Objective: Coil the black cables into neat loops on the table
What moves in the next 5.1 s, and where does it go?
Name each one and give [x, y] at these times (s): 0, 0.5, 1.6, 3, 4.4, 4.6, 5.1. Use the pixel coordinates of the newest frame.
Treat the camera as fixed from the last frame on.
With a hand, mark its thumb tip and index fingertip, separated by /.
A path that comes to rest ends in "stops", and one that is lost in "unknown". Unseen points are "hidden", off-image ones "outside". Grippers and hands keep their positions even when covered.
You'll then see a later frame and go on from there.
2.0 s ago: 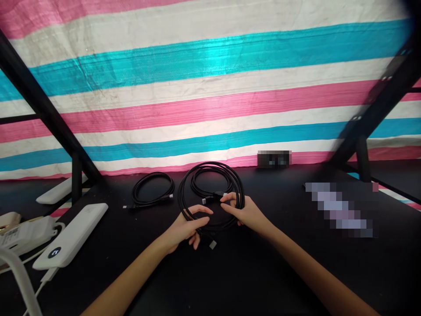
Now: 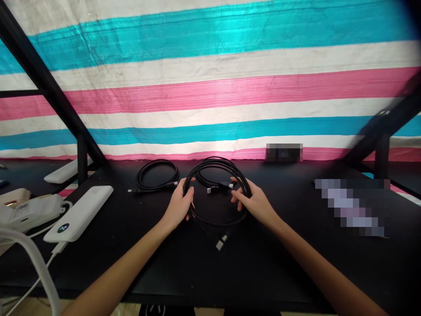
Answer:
black cable: [217, 195] [220, 204] [224, 213] [224, 224] [223, 234] [223, 237] [223, 238]
left hand: [197, 188]/[196, 179] [196, 190]/[197, 188] [202, 186]/[205, 190] [204, 193]/[209, 190] [208, 197]/[204, 205] [208, 199]/[203, 209] [209, 199]/[211, 195]
right hand: [233, 191]/[231, 180] [239, 179]/[234, 173] [237, 186]/[234, 178] [235, 191]/[231, 184] [227, 195]/[220, 186] [226, 196]/[219, 189] [226, 196]/[218, 190]

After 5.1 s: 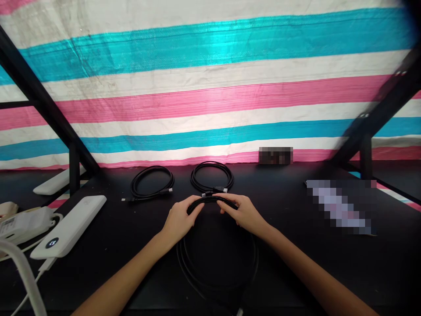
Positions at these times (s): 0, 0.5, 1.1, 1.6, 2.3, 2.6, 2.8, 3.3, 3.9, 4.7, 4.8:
black cable: [218, 244] [218, 244] [218, 243] [204, 211] [206, 189] [203, 185] [203, 189] [217, 172] [213, 173] stops
black cable: [152, 183] [152, 183] [152, 183] [152, 183] [152, 183] [152, 183] [152, 183] [152, 183] [151, 183] [155, 195] [155, 195]
left hand: [203, 205]/[205, 200] [200, 203]/[205, 200] [202, 201]/[207, 194] [180, 187]/[180, 187] [212, 208]/[221, 216] [206, 206]/[210, 200] [208, 203]/[210, 196] [184, 184]/[189, 181] [173, 186]/[167, 177] [186, 194]/[176, 199] [185, 195]/[176, 194]
right hand: [219, 201]/[212, 195] [220, 204]/[211, 194] [219, 202]/[212, 194] [221, 202]/[216, 201] [227, 189]/[226, 187] [220, 198]/[219, 197] [218, 199]/[212, 200] [228, 177]/[225, 174] [224, 174]/[231, 165] [248, 171]/[245, 168] [256, 172]/[251, 170]

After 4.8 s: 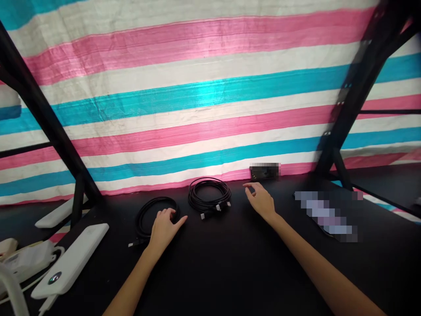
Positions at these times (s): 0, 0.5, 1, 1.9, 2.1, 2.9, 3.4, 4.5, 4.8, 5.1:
black cable: [156, 219] [158, 219] [167, 222] [184, 228] [184, 229] [178, 229] [179, 229] [193, 219] [197, 222] [198, 224]
left hand: [185, 215]/[177, 216] [185, 215]/[185, 211] [185, 215]/[182, 228] [159, 221]/[164, 212] [164, 218]/[169, 208] [165, 216]/[163, 208] [168, 216]/[165, 208] [164, 199]/[168, 226] [174, 202]/[176, 227] [177, 204]/[176, 225]
right hand: [247, 189]/[244, 186] [247, 200]/[243, 199] [245, 202]/[242, 201] [243, 202]/[241, 201] [243, 202]/[241, 201] [243, 202]/[241, 201] [243, 202]/[241, 201] [215, 221]/[213, 206] [215, 224]/[216, 210] [219, 217]/[215, 207]

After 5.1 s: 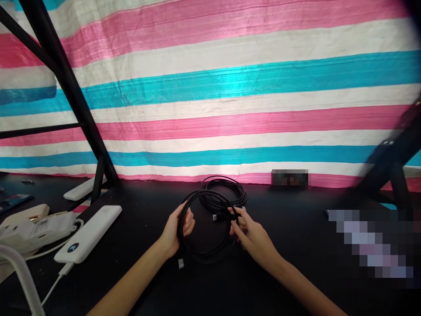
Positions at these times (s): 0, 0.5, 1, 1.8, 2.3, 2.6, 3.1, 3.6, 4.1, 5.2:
black cable: [208, 225] [210, 230] [211, 229] [210, 220] [210, 223] [209, 222] [207, 225] [204, 227] [208, 227] [215, 211]
left hand: [189, 201]/[185, 222] [192, 203]/[193, 224] [183, 199]/[179, 216] [144, 188]/[137, 207] [151, 190]/[142, 210] [154, 190]/[147, 208] [158, 191]/[153, 207] [164, 193]/[156, 210] [163, 193]/[153, 209] [161, 190]/[154, 205]
right hand: [233, 222]/[228, 210] [234, 221]/[226, 210] [236, 216]/[233, 211] [263, 195]/[257, 197] [267, 196]/[272, 213] [262, 198]/[267, 213] [244, 209]/[248, 206] [229, 255]/[223, 250] [244, 277]/[237, 263] [317, 188]/[296, 195]

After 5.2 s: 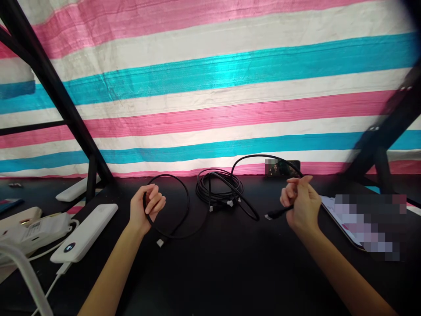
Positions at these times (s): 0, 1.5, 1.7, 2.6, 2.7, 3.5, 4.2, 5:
black cable: [210, 202] [208, 197] [209, 194] [205, 195] [205, 195] [210, 213] [206, 211] [211, 218]
left hand: [156, 185]/[149, 200] [145, 199]/[144, 190] [140, 198]/[137, 192] [124, 201]/[126, 189] [128, 200]/[129, 190] [173, 189]/[180, 195] [170, 189]/[178, 188] [184, 192]/[194, 197]
right hand: [307, 174]/[288, 183] [314, 173]/[297, 182] [331, 171]/[320, 182] [319, 169]/[312, 169] [308, 168]/[299, 168] [235, 214]/[222, 215] [223, 199]/[219, 194] [220, 196]/[221, 195]

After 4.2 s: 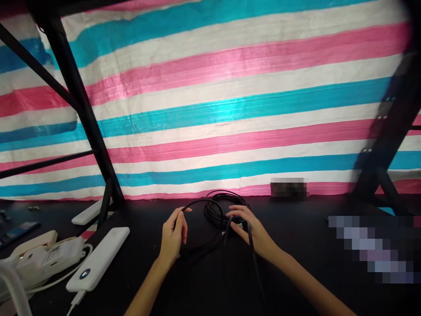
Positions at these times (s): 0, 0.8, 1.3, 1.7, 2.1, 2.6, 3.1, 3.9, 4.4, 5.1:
black cable: [217, 233] [222, 241] [224, 254] [223, 258] [220, 259] [221, 258] [219, 254] [208, 227] [218, 223] [217, 248]
left hand: [184, 211]/[190, 210] [196, 215]/[204, 219] [209, 225]/[207, 241] [208, 226]/[206, 243] [207, 226]/[204, 239] [208, 229]/[207, 218] [204, 224]/[205, 221] [192, 216]/[195, 218] [200, 219]/[200, 224] [200, 223]/[193, 242]
right hand: [233, 222]/[229, 217] [230, 218]/[230, 217] [229, 225]/[228, 214] [223, 222]/[225, 227] [229, 221]/[227, 231] [229, 225]/[221, 212] [227, 224]/[220, 216] [226, 222]/[226, 233] [237, 214]/[243, 235] [234, 223]/[229, 216]

